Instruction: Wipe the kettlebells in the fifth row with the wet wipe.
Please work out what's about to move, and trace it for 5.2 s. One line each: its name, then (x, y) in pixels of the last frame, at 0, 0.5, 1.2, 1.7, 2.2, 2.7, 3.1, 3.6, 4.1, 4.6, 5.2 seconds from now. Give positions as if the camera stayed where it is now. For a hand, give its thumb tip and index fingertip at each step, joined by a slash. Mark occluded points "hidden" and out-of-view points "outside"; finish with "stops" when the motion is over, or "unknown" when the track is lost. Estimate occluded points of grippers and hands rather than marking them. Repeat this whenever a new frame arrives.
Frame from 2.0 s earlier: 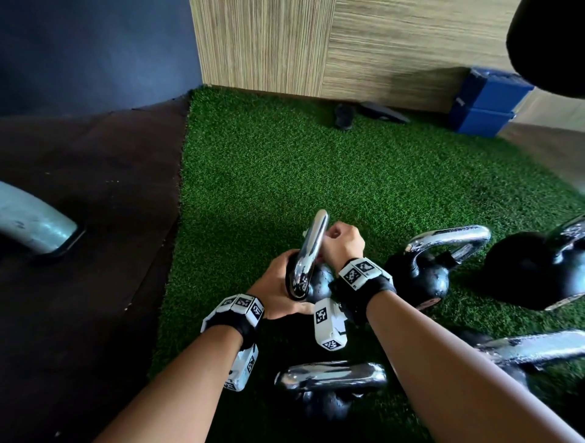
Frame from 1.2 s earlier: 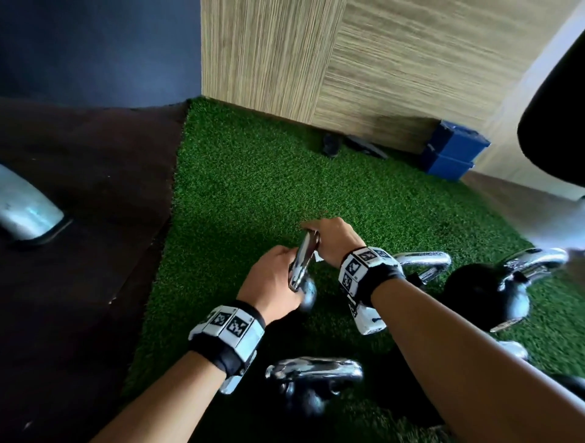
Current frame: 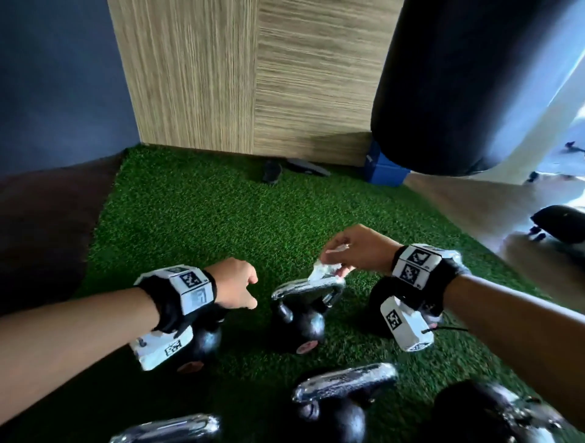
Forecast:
white wet wipe: (325, 269) (335, 275) (323, 274) (328, 277) (339, 281) (345, 299) (346, 296) (311, 266) (317, 274) (310, 284) (262, 308)
left hand: (257, 302)/(256, 279) (301, 329)/(264, 317) (292, 311)/(276, 312) (291, 311)/(272, 311) (294, 314)/(280, 316) (293, 312)/(266, 316) (273, 332)/(271, 338) (306, 251)/(308, 259) (318, 270)/(319, 266) (310, 284)/(312, 274) (260, 304)/(259, 297)
right hand: (321, 259)/(324, 261) (339, 270)/(331, 264) (318, 278)/(312, 272) (327, 270)/(318, 266) (342, 273)/(335, 266) (344, 300)/(341, 289) (343, 297)/(343, 292) (321, 271)/(320, 249) (342, 281)/(338, 271) (316, 316)/(322, 296) (319, 315)/(323, 289)

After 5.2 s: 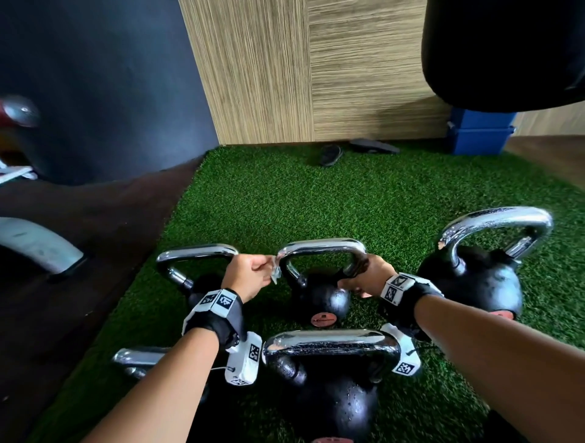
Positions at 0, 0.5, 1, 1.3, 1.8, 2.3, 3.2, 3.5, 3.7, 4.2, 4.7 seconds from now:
white wet wipe: (275, 272) (286, 286) (310, 256) (312, 245) (317, 225) (318, 265) (303, 256) (301, 219) (304, 214) (342, 249) (331, 252)
left hand: (271, 267)/(273, 262) (290, 281)/(290, 279) (309, 241)/(305, 245) (310, 251)/(310, 253) (313, 227)/(313, 221) (316, 265)/(315, 260) (305, 258)/(303, 249) (300, 217)/(296, 212) (304, 213)/(298, 212) (346, 323)/(335, 284) (327, 331)/(331, 281)
right hand: (337, 285)/(350, 261) (344, 290)/(352, 270) (349, 300)/(344, 297) (325, 280)/(330, 281) (325, 284)/(325, 275) (329, 285)/(329, 286) (349, 237)/(346, 244) (309, 228)/(307, 216) (305, 223)/(302, 215) (342, 246)/(348, 251) (327, 254)/(338, 257)

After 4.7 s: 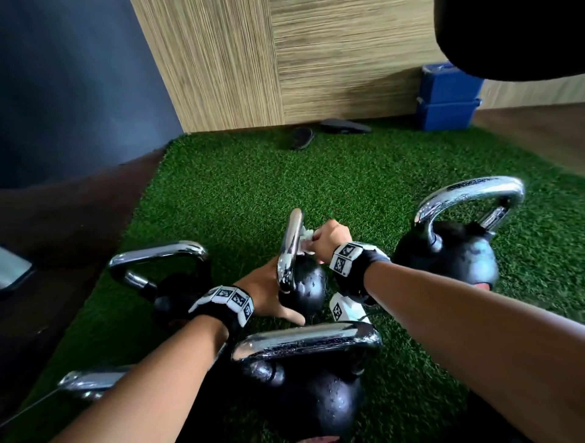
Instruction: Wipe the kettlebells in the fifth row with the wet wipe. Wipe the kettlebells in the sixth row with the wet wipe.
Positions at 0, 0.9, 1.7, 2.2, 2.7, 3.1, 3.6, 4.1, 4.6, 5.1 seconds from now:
white wet wipe: (306, 239) (293, 216) (272, 250) (288, 260) (299, 273) (295, 261) (291, 246) (287, 233) (298, 226) (310, 217)
left hand: (306, 323)/(308, 269) (312, 295)/(302, 266) (304, 287)/(293, 283) (304, 294)/(298, 270) (312, 305)/(306, 277) (312, 304)/(308, 270) (315, 304)/(302, 259) (313, 306)/(298, 259) (314, 305)/(303, 252) (307, 274)/(281, 226)
right hand: (302, 242)/(314, 243) (304, 209)/(301, 216) (276, 245)/(285, 249) (294, 256)/(288, 254) (298, 269)/(286, 271) (302, 270)/(292, 273) (291, 250)/(290, 251) (305, 232)/(305, 232) (304, 232)/(309, 239) (314, 221)/(318, 230)

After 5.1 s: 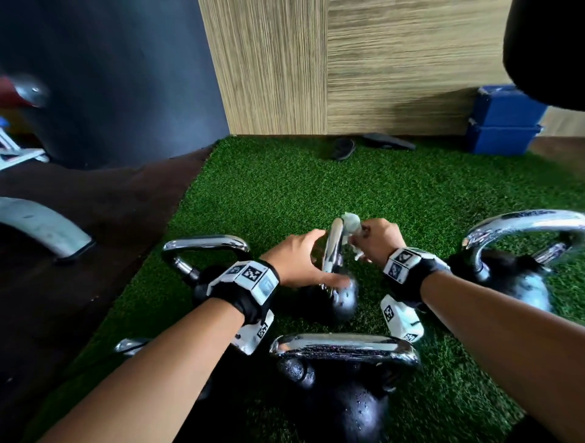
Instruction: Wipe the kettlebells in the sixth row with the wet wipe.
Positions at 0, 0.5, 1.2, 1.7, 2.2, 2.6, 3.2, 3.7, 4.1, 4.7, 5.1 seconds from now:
white wet wipe: (351, 228) (360, 236) (379, 253) (372, 336) (348, 353) (372, 355) (425, 370) (413, 378) (365, 337) (338, 350) (346, 348)
left hand: (346, 283)/(322, 233) (299, 263)/(334, 227) (272, 264)/(299, 240) (265, 401)/(294, 354) (336, 419)/(324, 343) (336, 427)/(321, 344) (334, 425)/(322, 342) (324, 438)/(316, 350) (307, 290)/(317, 275) (356, 346)/(354, 320) (355, 350)/(352, 328)
right hand: (354, 233)/(358, 242) (367, 234)/(368, 232) (382, 247)/(372, 238) (366, 321)/(356, 313) (341, 343)/(333, 328) (377, 345)/(365, 341) (427, 357)/(412, 354) (425, 364)/(410, 363) (371, 342)/(385, 311) (403, 354)/(411, 303) (369, 403)/(376, 370)

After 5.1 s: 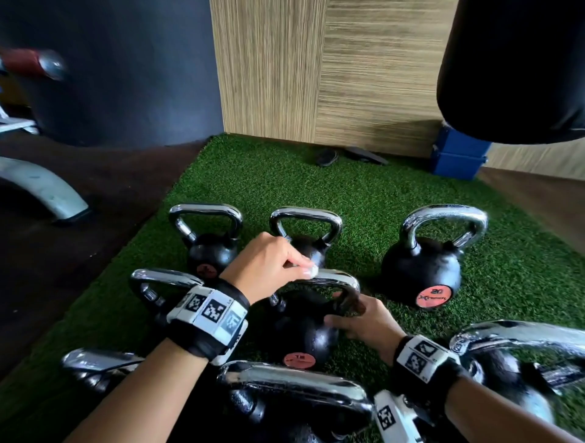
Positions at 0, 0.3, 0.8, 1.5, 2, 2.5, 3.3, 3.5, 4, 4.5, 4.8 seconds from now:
white wet wipe: (311, 271) (281, 270) (257, 281) (266, 319) (283, 284) (295, 281) (299, 263) (298, 284) (292, 321) (288, 340) (278, 267)
left hand: (317, 270)/(316, 260) (289, 268)/(288, 259) (258, 274)/(263, 265) (271, 308)/(259, 315) (289, 278)/(275, 291) (293, 281)/(295, 277) (298, 257)/(302, 247) (294, 277)/(297, 272) (289, 314)/(294, 307) (294, 333)/(297, 325) (276, 263)/(280, 253)
right hand: (323, 321)/(331, 303) (322, 317)/(331, 302) (322, 317)/(334, 308) (321, 317)/(331, 299) (345, 343)/(329, 341) (308, 307)/(316, 292) (307, 306)/(309, 294) (306, 307)/(311, 292) (308, 307)/(313, 293) (308, 308)/(311, 296) (312, 263)/(312, 249)

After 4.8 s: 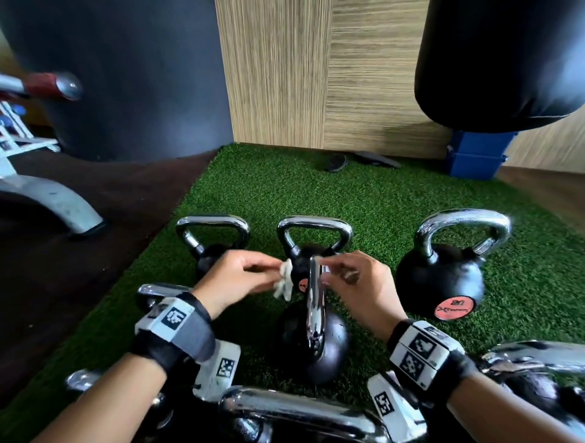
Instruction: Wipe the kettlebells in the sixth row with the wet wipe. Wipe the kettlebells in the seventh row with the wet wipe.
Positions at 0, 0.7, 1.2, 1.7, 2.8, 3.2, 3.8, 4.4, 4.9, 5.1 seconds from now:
white wet wipe: (284, 280) (328, 256) (330, 288) (332, 272) (323, 305) (317, 324) (311, 340) (316, 315) hidden hidden
medium black kettlebell with chrome handle: (314, 327) (314, 327) (316, 322) (317, 319) (316, 315) (312, 315) (311, 323) stops
left hand: (282, 277)/(285, 266) (288, 299)/(298, 261) (321, 370)/(324, 310) (312, 366)/(328, 327) (314, 352)/(327, 317) (312, 353)/(313, 325) (307, 365)/(312, 325) (309, 363)/(315, 318) (309, 361)/(309, 305) (308, 363)/(306, 304)
right hand: (320, 275)/(319, 261) (330, 255)/(329, 257) (326, 289)/(329, 289) (330, 272)/(327, 269) (315, 307)/(323, 303) (310, 332)/(318, 331) (315, 332)/(299, 331) (312, 321)/(302, 318) (312, 297)/(309, 290) (309, 295)/(318, 286)

